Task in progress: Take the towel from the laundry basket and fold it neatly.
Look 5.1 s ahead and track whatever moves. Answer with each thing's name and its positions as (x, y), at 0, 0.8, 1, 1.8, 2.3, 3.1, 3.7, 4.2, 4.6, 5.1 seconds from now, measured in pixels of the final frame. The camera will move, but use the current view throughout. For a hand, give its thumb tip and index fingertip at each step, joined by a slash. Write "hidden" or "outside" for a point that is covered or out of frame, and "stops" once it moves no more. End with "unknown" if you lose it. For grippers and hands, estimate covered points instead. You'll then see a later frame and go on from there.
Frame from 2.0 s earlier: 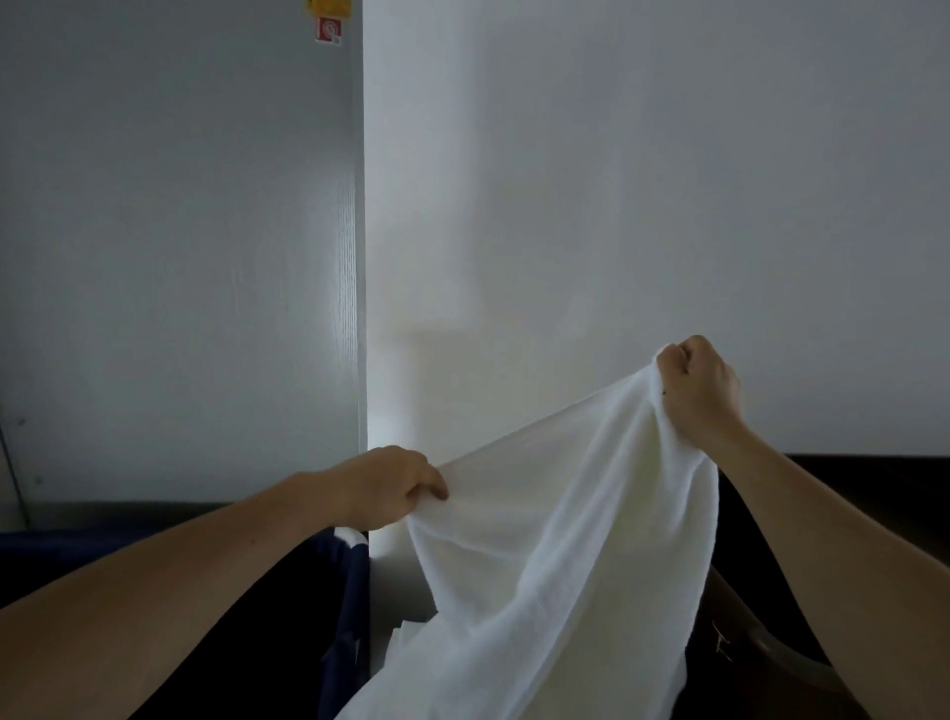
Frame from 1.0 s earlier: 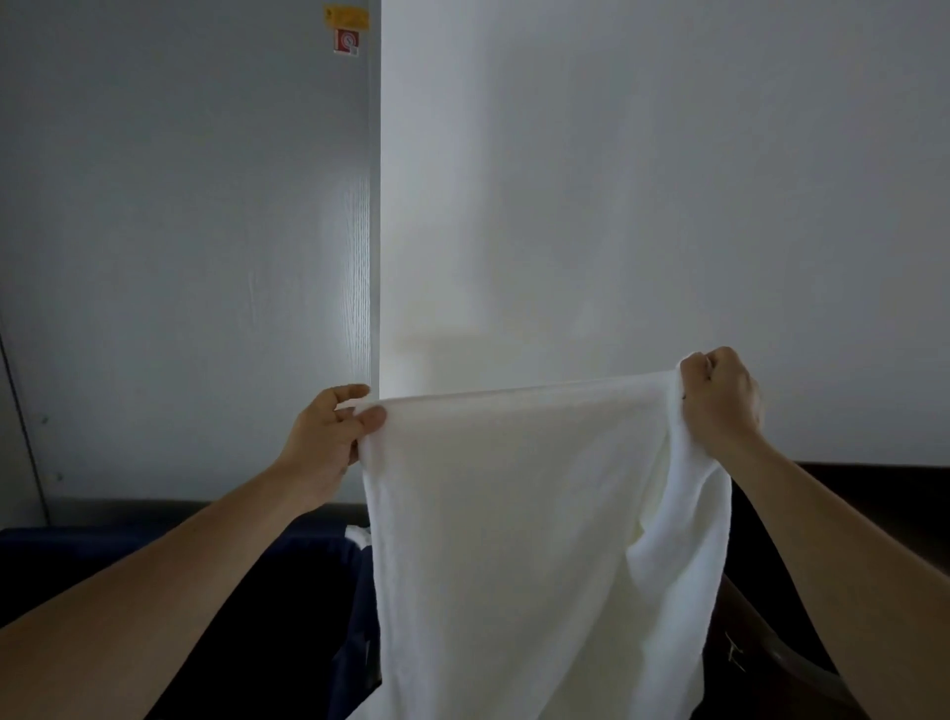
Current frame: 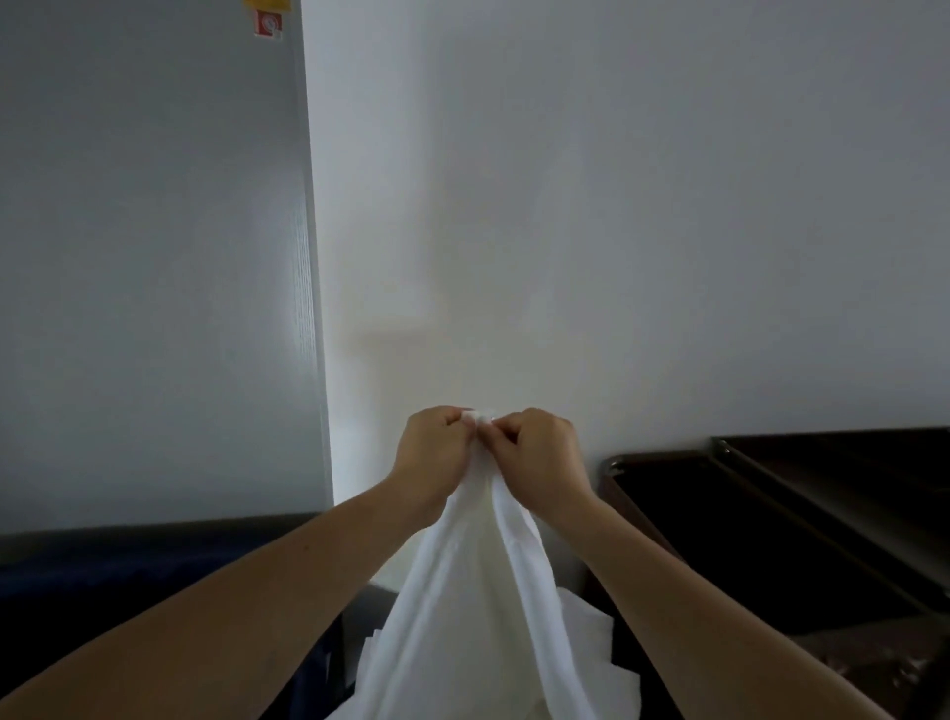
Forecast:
white towel: (478, 594) (451, 578) (431, 530) (463, 471) (431, 520) (451, 377) (479, 399) (503, 401) (492, 412) (480, 436)
left hand: (471, 423)/(488, 441) (469, 435)/(488, 418) (451, 359)/(474, 337) (371, 277)/(379, 263) (350, 337)/(357, 325) (292, 177)/(292, 176) (314, 167)/(317, 178) (310, 144)/(310, 159) (301, 186)/(302, 192) (332, 235)/(328, 242)
right hand: (484, 416)/(506, 463) (520, 450)/(489, 391) (499, 452)/(467, 427) (598, 407)/(590, 359) (581, 487)/(577, 472) (617, 216)/(630, 202) (674, 149)/(684, 155) (701, 149)/(712, 157) (640, 215)/(653, 218) (596, 255)/(604, 252)

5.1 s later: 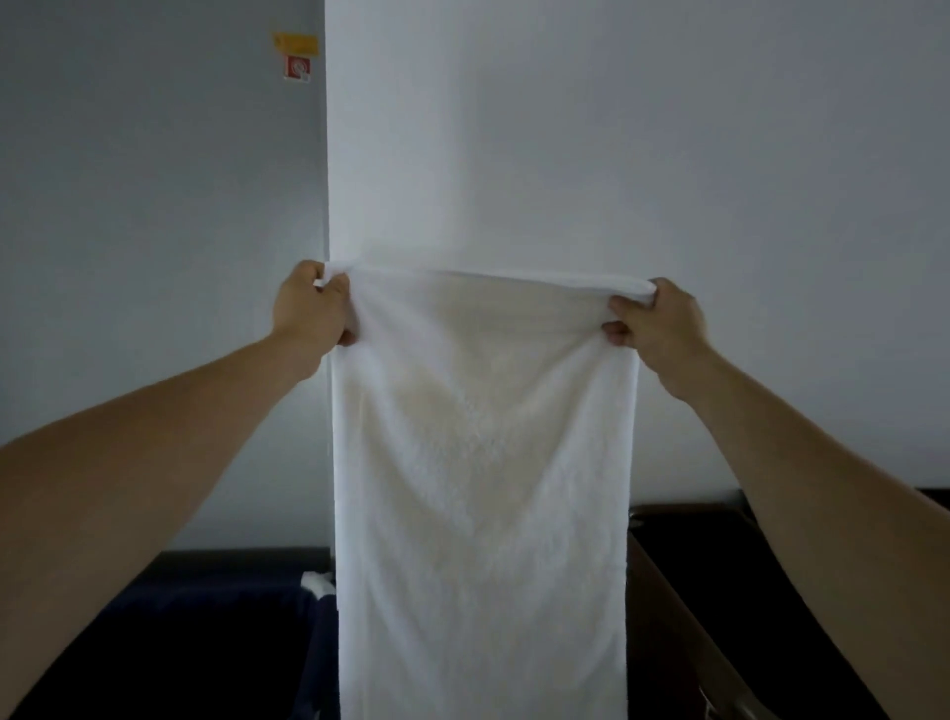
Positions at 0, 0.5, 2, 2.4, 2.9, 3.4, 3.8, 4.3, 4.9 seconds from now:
white towel: (484, 490) (497, 373) outside outside outside outside outside stops
left hand: (340, 275)/(335, 281) (304, 148)/(296, 157) outside outside (367, 692)/(364, 704) outside outside outside outside
right hand: (613, 301)/(621, 298) (683, 209)/(704, 200) outside outside (558, 676)/(571, 679) outside outside outside outside

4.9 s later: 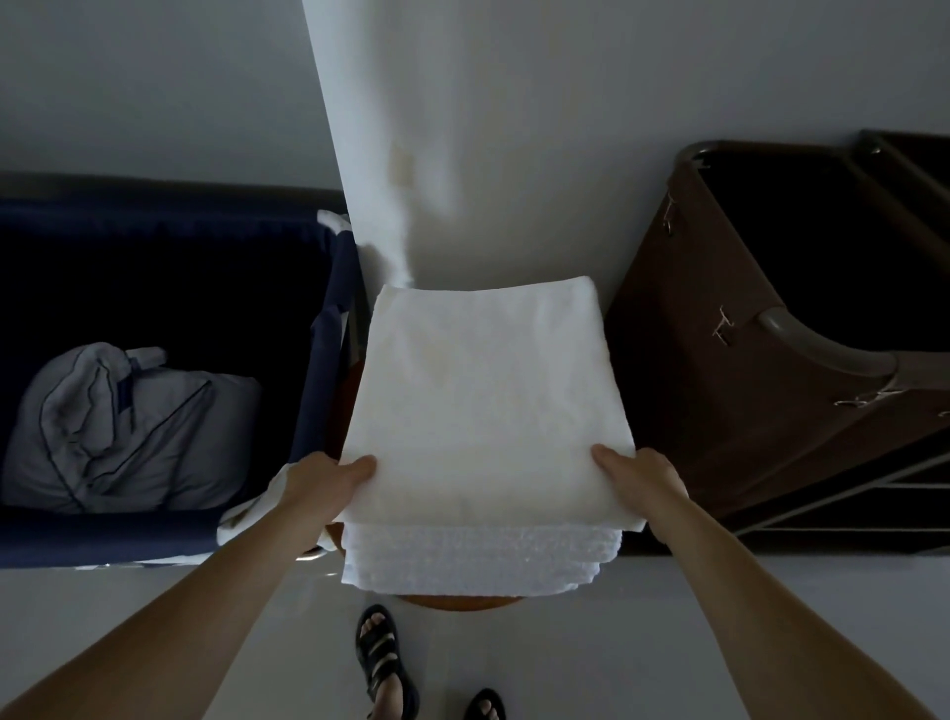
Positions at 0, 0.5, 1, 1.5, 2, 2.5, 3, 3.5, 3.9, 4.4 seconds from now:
white towel: (490, 404) (486, 400) (500, 215) (484, 390) (490, 399) stops
stack of folded white towels: (481, 546) (481, 546) (481, 546) (481, 546) (481, 546) (481, 546) (481, 546) (481, 546) (481, 546) (485, 430)
left hand: (372, 455)/(351, 476) (396, 432)/(394, 454) (345, 165)/(354, 171) (366, 429)/(360, 438) (372, 437)/(356, 452) (380, 443)/(348, 409) (437, 433)/(417, 389) (402, 499)/(391, 452) (388, 497)/(386, 462) (385, 452)/(360, 437)
right hand: (596, 448)/(621, 463) (582, 427)/(588, 446) (655, 170)/(663, 178) (591, 423)/(605, 434) (599, 432)/(617, 449) (594, 436)/(630, 428) (533, 441)/(560, 399) (532, 454)/(553, 419) (524, 478)/(548, 447) (572, 462)/(613, 444)

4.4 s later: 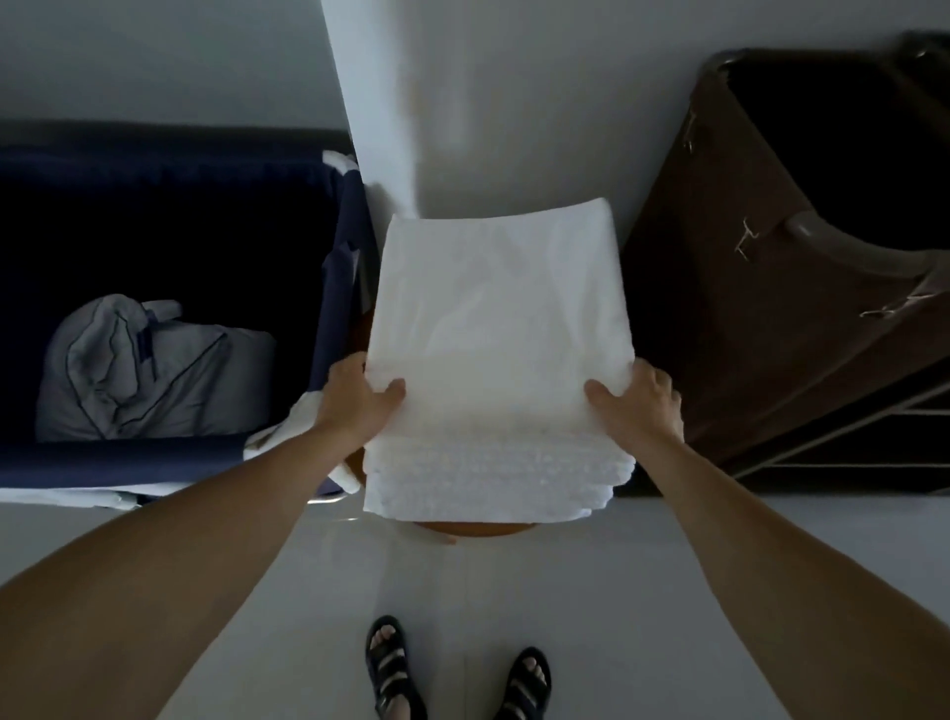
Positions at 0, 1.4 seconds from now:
left hand: (401, 378)/(377, 366) (397, 376)/(409, 407)
right hand: (587, 383)/(628, 368) (602, 382)/(586, 403)

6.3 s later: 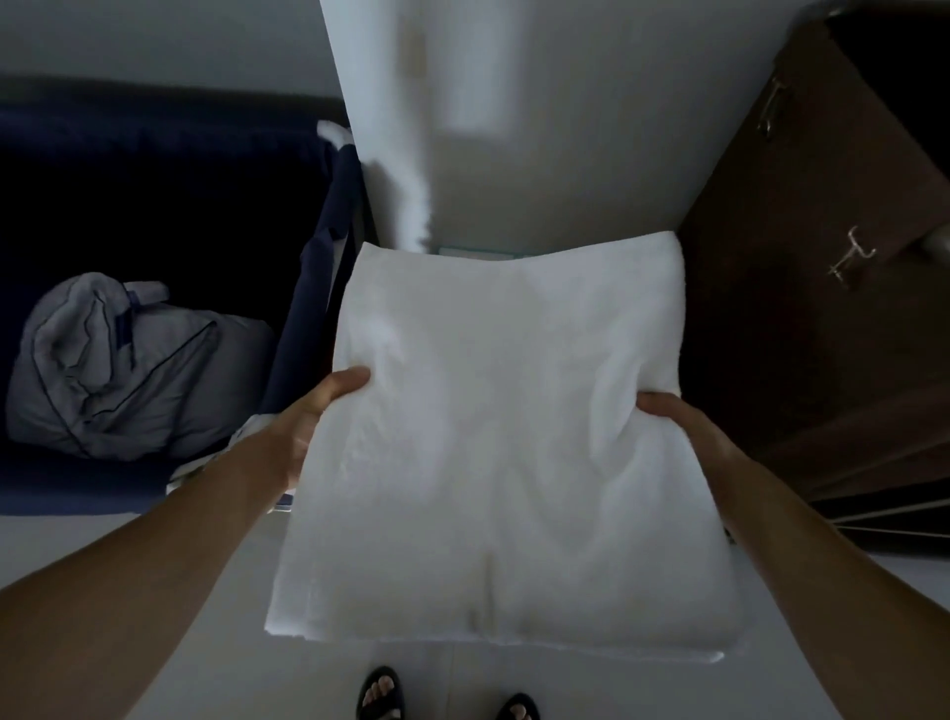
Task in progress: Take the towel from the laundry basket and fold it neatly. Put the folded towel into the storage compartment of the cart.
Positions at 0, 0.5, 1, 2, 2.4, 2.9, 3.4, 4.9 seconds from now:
stack of folded white towels: hidden (559, 507) outside outside outside outside outside outside

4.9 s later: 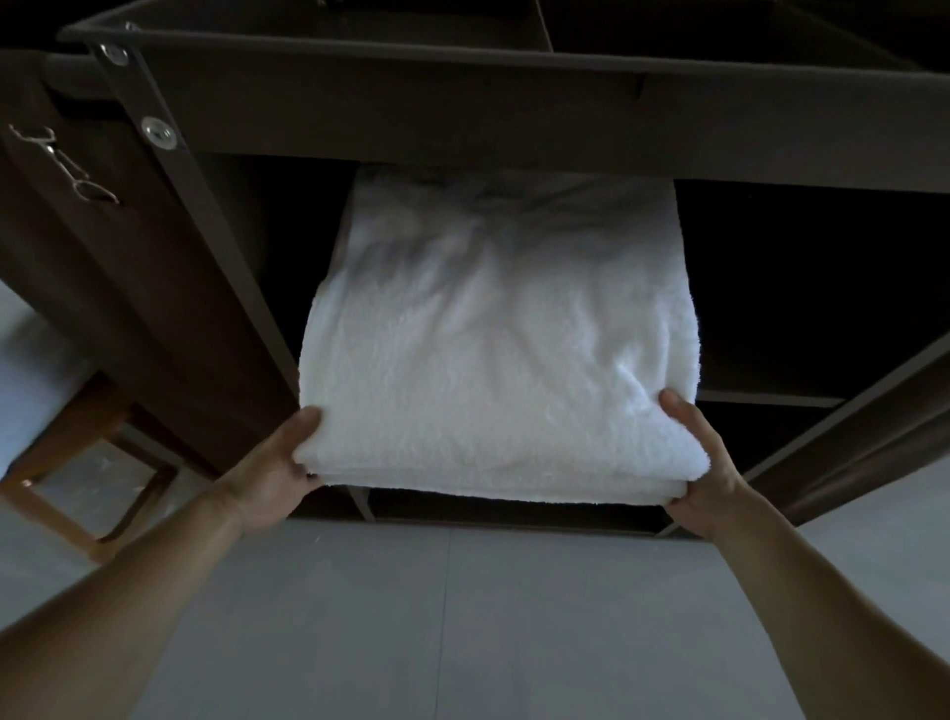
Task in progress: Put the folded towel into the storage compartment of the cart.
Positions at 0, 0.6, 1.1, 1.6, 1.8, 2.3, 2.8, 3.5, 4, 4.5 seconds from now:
stack of folded white towels: (502, 341) (503, 348) (497, 296) (501, 292) (493, 296) (453, 263) (445, 269) (443, 265) (438, 267) (374, 251)
left hand: (321, 410)/(351, 401) (326, 369)/(367, 379) (344, 241)/(364, 280) (465, 374)/(474, 233) (443, 405)/(469, 274) (400, 326)/(427, 220) (402, 332)/(402, 230) (416, 328)/(416, 219) (408, 333)/(399, 220) (216, 418)/(208, 260)
right hand: (657, 396)/(614, 400) (677, 387)/(640, 388) (653, 267)/(616, 290) (652, 269)/(635, 298) (630, 280)/(612, 293) (558, 233)/(555, 248) (563, 253)/(554, 270) (459, 328)/(469, 240) (462, 330)/(475, 224) (288, 455)/(371, 321)

